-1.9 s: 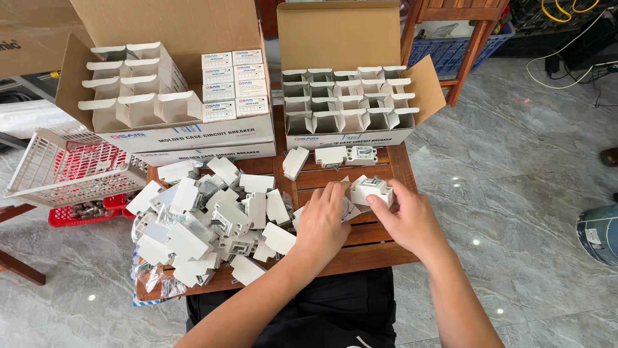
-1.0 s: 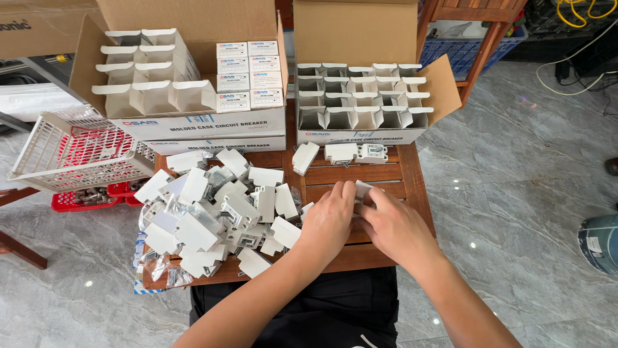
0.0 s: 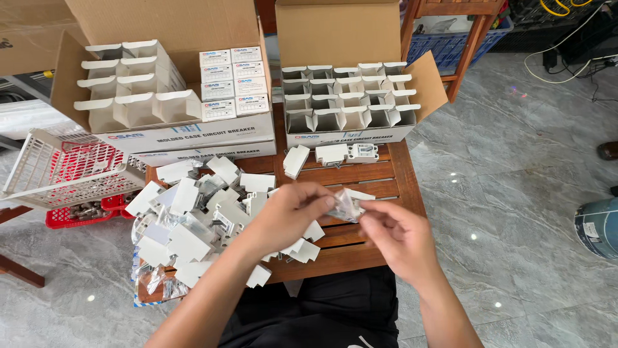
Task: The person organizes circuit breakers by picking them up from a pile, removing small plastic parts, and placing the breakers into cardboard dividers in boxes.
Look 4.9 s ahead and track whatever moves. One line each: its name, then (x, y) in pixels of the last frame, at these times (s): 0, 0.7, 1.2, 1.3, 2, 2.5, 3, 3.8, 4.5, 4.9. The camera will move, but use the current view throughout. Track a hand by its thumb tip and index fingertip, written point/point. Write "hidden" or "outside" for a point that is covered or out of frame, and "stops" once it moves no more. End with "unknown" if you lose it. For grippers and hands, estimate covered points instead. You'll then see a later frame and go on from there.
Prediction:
small clear bag of screws: (345, 206) (351, 211) (350, 222) (354, 221) (349, 215) (348, 222) (355, 221) (341, 203) hidden hidden
left hand: (330, 200)/(336, 205) (342, 229)/(345, 225) (341, 233)/(343, 221) (337, 229)/(343, 223) (341, 223)/(341, 222) (342, 225)/(340, 224) (350, 219)/(352, 214) (338, 209)/(341, 204) (339, 208)/(347, 198) (341, 211)/(348, 207)
right hand: (364, 223)/(357, 207) (351, 222)/(352, 218) (350, 223)/(348, 214) (348, 221)/(347, 216) (345, 227)/(346, 212) (345, 231)/(339, 226) (359, 229)/(356, 218) (349, 209)/(344, 205) (357, 216)/(355, 205) (355, 218)/(352, 211)

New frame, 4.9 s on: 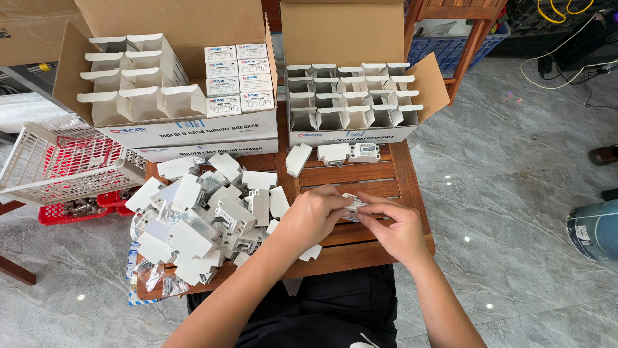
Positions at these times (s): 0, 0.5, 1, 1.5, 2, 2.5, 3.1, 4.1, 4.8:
small white product box: (353, 207) (354, 205) (241, 66) (174, 48) (182, 67) stops
small white product box: (182, 101) (182, 101) (182, 101) (187, 103) (161, 80) (303, 159) (352, 197) stops
white circuit breaker: hidden hidden (307, 221) (307, 221) (307, 221) (307, 221) (307, 221) (278, 206) (291, 200)
left hand: (344, 210)/(351, 206) (336, 214)/(344, 210) (183, 120)/(184, 117) (167, 102)/(173, 101) (141, 67)/(147, 58) (210, 145)/(210, 135) (261, 212)/(265, 207) (261, 206)/(269, 192) (269, 219)/(264, 179)
right hand: (358, 217)/(356, 210) (355, 220)/(352, 215) (261, 85)/(253, 33) (184, 49)/(168, 26) (180, 50)/(147, 28) (307, 179)/(304, 136) (305, 238)/(313, 207) (275, 233)/(271, 191) (276, 230)/(281, 182)

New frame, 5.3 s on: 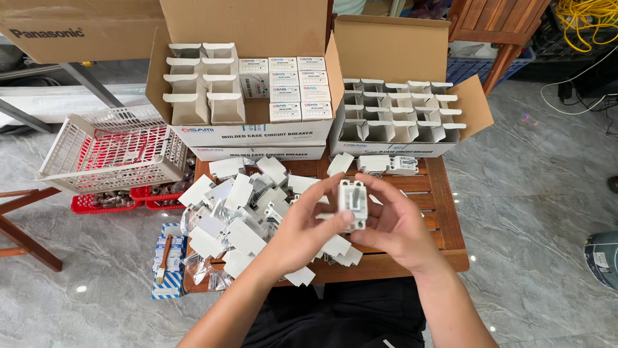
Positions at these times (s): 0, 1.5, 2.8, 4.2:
white circuit breaker: (352, 204) (341, 196) (347, 203) (345, 200)
left hand: (352, 218)/(344, 179) (355, 210)/(340, 173) (330, 163)/(363, 179) (329, 171)/(359, 185)
right hand: (347, 242)/(355, 177) (340, 237)/(349, 177) (347, 198)/(349, 182) (343, 209)/(350, 184)

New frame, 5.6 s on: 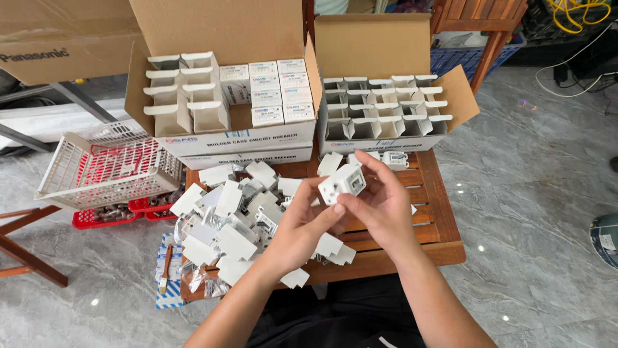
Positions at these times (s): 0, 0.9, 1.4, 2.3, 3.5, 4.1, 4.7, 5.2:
small white product box: (411, 209) (411, 209) (411, 209) (413, 195) (403, 192) (403, 199) (381, 207) (393, 205)
white circuit breaker: (343, 184) (346, 197) (349, 193) (424, 174) (423, 195) (406, 202) (385, 209) (392, 207)
left hand: (342, 208)/(337, 183) (344, 197)/(340, 180) (333, 176)/(349, 182) (415, 202)/(376, 194) (384, 215)/(391, 191) (391, 222)/(390, 195) (345, 206)/(347, 192) (240, 192)/(253, 184)
right hand: (338, 198)/(358, 155) (334, 215)/(341, 178) (344, 216)/(353, 177) (437, 182)/(419, 163) (427, 209)/(426, 187) (414, 213)/(406, 202) (392, 218)/(390, 212) (413, 211)/(408, 211)

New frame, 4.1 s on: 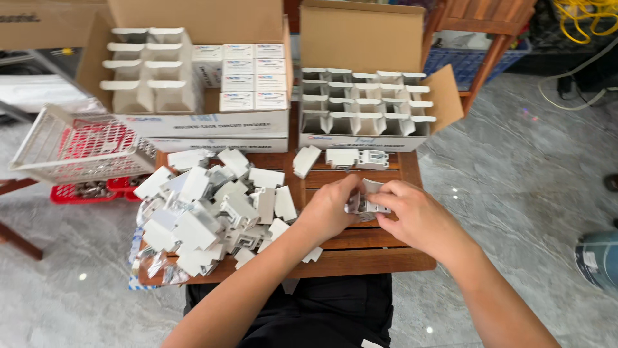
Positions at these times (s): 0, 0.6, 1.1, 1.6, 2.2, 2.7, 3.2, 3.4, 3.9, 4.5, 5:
small white product box: (365, 200) (340, 207) stops
white circuit breaker: (372, 204) (350, 209) (352, 208) (352, 208) hidden hidden hidden hidden hidden hidden hidden
small clear bag of screws: hidden hidden hidden hidden (290, 163) (319, 202) (323, 209) (325, 214) (326, 209) (327, 203) (333, 208)
left hand: (357, 223)/(360, 195) (310, 203)/(314, 188) (207, 179)/(222, 172) (204, 171)/(219, 169) (276, 174)/(271, 165) (326, 216)/(328, 190) (315, 207)/(323, 201) (318, 205)/(325, 204) (321, 214)/(324, 212) (327, 208)/(326, 202) (325, 217)/(326, 210)
right hand: (380, 215)/(374, 204) (357, 219)/(356, 212) (374, 213)/(368, 213) (353, 221)/(348, 214) (338, 209)/(325, 202) (324, 201)/(321, 194) (326, 211)/(326, 200) (331, 207)/(329, 202) (331, 211)/(329, 208) (329, 215)/(328, 203) (331, 217)/(327, 202)

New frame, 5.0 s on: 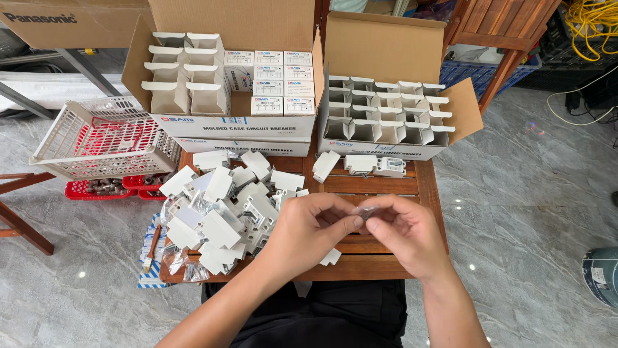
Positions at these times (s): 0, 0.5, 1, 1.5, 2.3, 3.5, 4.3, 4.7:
small white product box: (378, 210) (378, 210) (378, 210) (378, 210) (387, 204) (372, 208) (224, 57) (232, 58)
small clear bag of screws: (365, 213) (388, 206) (394, 209) (377, 206) hidden hidden hidden hidden
left hand: (358, 221)/(358, 214) (382, 205)/(381, 205) (389, 200)/(392, 206) (374, 208)/(366, 204) (363, 217)/(364, 217) (347, 220)/(358, 208) (246, 140)/(235, 118) (248, 142)/(238, 118)
right hand: (362, 221)/(358, 206) (386, 216)/(386, 207) (401, 213)/(401, 204) (382, 211)/(374, 208) (386, 216)/(395, 188) (375, 220)/(368, 197) (224, 54)/(224, 33) (235, 58)/(230, 36)

